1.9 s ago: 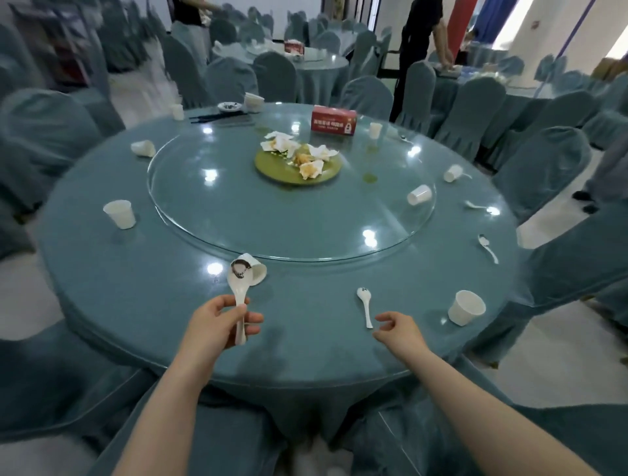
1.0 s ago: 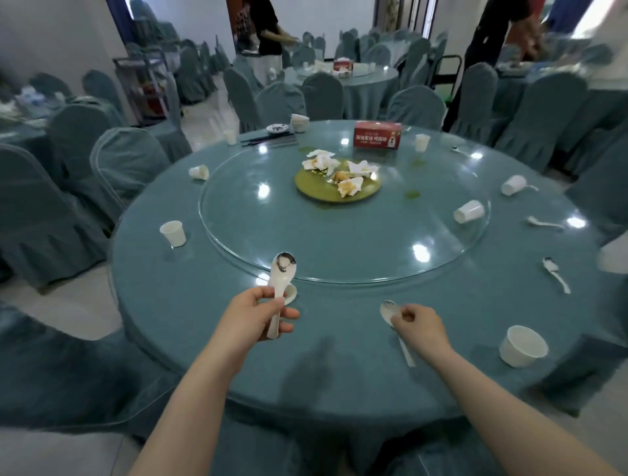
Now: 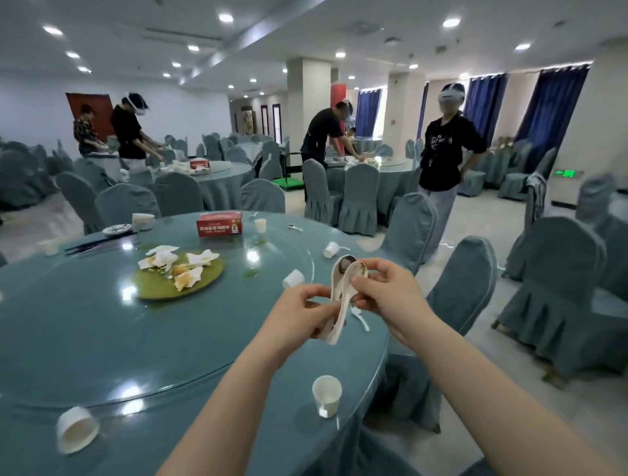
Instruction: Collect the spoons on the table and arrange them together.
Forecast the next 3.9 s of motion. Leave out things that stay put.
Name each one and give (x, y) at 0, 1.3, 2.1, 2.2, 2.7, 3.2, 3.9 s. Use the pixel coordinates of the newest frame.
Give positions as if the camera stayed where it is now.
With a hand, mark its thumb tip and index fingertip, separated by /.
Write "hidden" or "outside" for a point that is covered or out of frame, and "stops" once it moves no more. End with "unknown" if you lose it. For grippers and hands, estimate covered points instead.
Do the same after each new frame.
white spoon with dark sauce: (339, 285) (352, 300) (395, 293) (404, 290) (400, 297) (361, 311) (357, 314)
white soup spoon: (345, 297) (359, 295) (404, 288) (412, 285) (405, 291) (364, 306) (358, 310)
left hand: (340, 302)/(344, 301) (355, 309)/(355, 305) (402, 301)/(401, 297) (410, 298)/(410, 294) (406, 302)/(402, 299) (362, 313)/(355, 314) (359, 318)/(360, 321)
right hand: (350, 279)/(349, 268) (397, 307)/(391, 308) (443, 305)/(438, 306) (450, 295)/(445, 296) (434, 280)/(430, 280) (388, 280)/(386, 280) (360, 277)/(358, 276)

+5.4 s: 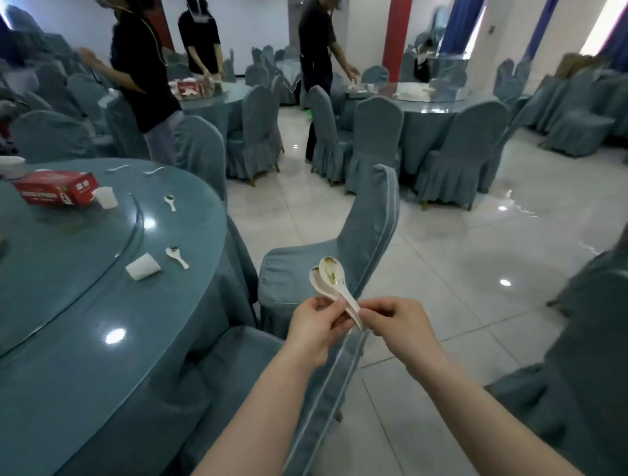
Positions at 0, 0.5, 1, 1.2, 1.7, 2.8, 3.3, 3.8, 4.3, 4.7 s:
white spoon with green smear: (339, 285) (446, 279) (386, 220) (353, 208) (227, 218) (171, 234) (260, 144) (316, 79) (340, 105) (316, 132)
white soup spoon: (178, 257) (178, 257) (178, 257) (178, 257) (178, 257) (211, 250) (287, 156) (355, 95) (362, 102) (331, 118)
left hand: (344, 301)/(343, 303) (451, 289)/(450, 291) (392, 224)/(393, 222) (357, 209)/(357, 207) (233, 217)/(235, 214) (177, 229)/(177, 229) (271, 139)/(269, 141) (324, 76)/(324, 77) (344, 103)/(345, 103) (318, 131)/(316, 129)
right hand: (359, 313)/(348, 309) (470, 304)/(471, 300) (448, 219)/(439, 218) (413, 203)/(405, 202) (288, 216)/(283, 217) (197, 245)/(196, 243) (275, 142)/(271, 137) (350, 84)/(352, 82) (359, 94)/(360, 90) (329, 110)/(328, 108)

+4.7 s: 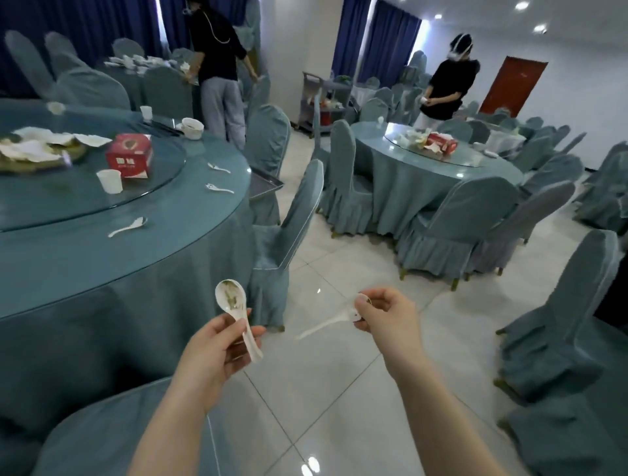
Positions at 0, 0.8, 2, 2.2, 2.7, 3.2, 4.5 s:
white spoon with green smear: (238, 315) (196, 301) (89, 237) (95, 224) (135, 191) (132, 193) (141, 157)
white soup spoon: (336, 320) (264, 272) (133, 228) (135, 224) (211, 183) (220, 191) (219, 174)
white soup spoon: (129, 227) (129, 227) (133, 227) (135, 222) (210, 178) hidden hidden
left hand: (243, 320)/(252, 310) (200, 301)/(202, 295) (93, 236)/(93, 235) (99, 225)/(99, 223) (138, 193)/(140, 190) (135, 192)/(135, 194) (143, 158)/(145, 157)
right hand: (359, 297)/(359, 294) (276, 261)/(277, 260) (145, 222)/(142, 221) (145, 219)/(146, 217) (212, 177)/(208, 174) (208, 188)/(215, 187) (209, 171)/(214, 168)

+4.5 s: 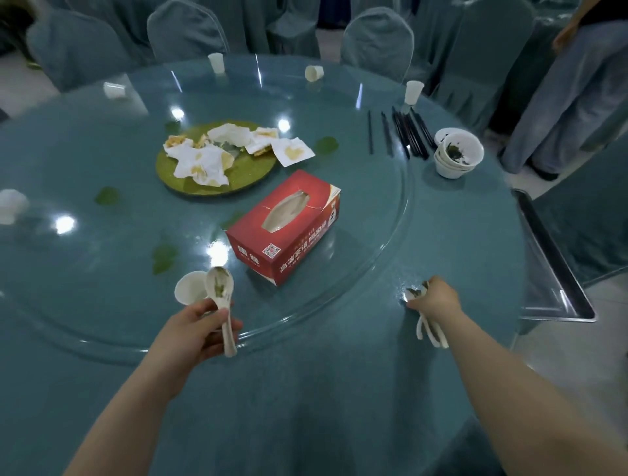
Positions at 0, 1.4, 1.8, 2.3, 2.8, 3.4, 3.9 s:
white spoon with green smear: (224, 306) outside outside outside outside (566, 236) (497, 213)
white soup spoon: (426, 316) hidden hidden outside outside (608, 204) (517, 197)
white spoon with green sauce: (420, 312) outside outside outside outside (599, 206) (513, 198)
left hand: (225, 311)/(234, 307) outside outside outside outside (539, 249)/(544, 247) (487, 225)/(478, 228)
right hand: (407, 301)/(425, 294) outside outside outside outside (569, 204)/(571, 203) (495, 199)/(500, 197)

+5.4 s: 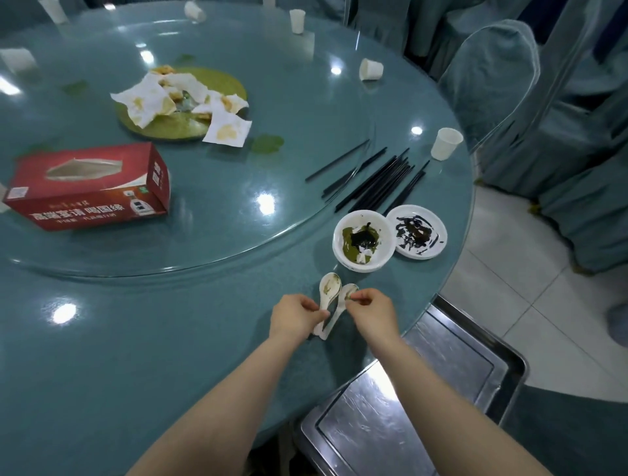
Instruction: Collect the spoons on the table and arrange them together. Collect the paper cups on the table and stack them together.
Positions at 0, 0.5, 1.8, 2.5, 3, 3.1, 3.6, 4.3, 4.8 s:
white spoon with green smear: (327, 299) (298, 286) hidden hidden hidden hidden hidden hidden hidden
white soup spoon: (339, 308) (321, 299) hidden hidden hidden hidden hidden hidden hidden
white spoon with green sauce: (339, 308) (323, 298) hidden hidden hidden hidden hidden hidden hidden
left hand: (329, 311)/(321, 311) (202, 286)/(201, 279) outside unknown
right hand: (347, 301)/(348, 298) (229, 268)/(224, 264) outside unknown

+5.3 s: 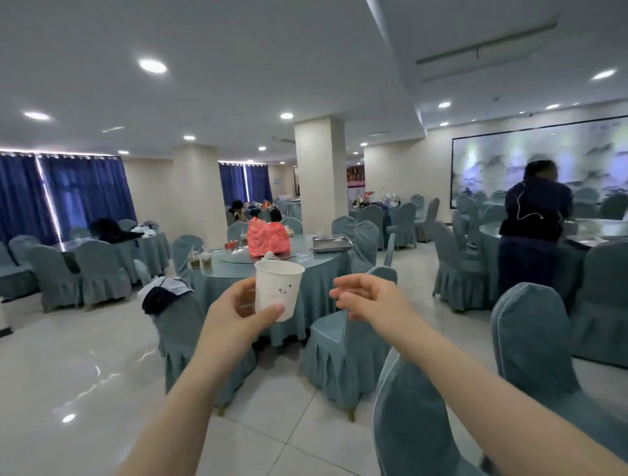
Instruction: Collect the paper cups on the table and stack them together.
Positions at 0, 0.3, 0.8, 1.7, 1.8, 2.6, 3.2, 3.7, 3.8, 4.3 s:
white paper cup with specks: (278, 290) (308, 267) (345, 262) (438, 258) (454, 255) (559, 261) outside outside outside (526, 257)
white paper cup: outside outside outside outside outside outside outside outside outside (550, 267)
left hand: (281, 310)/(270, 281) (307, 278)/(303, 262) (346, 269)/(343, 260) (436, 260)/(440, 257) (451, 257)/(456, 255) (554, 262)/(563, 262) outside outside (619, 296)/outside (519, 260)/(536, 255)
right hand: (340, 295)/(335, 285) (348, 271)/(344, 264) (379, 268)/(376, 263) (474, 289)/(476, 285) (486, 290)/(490, 286) (603, 319)/(609, 313) outside outside outside (539, 259)/(555, 254)

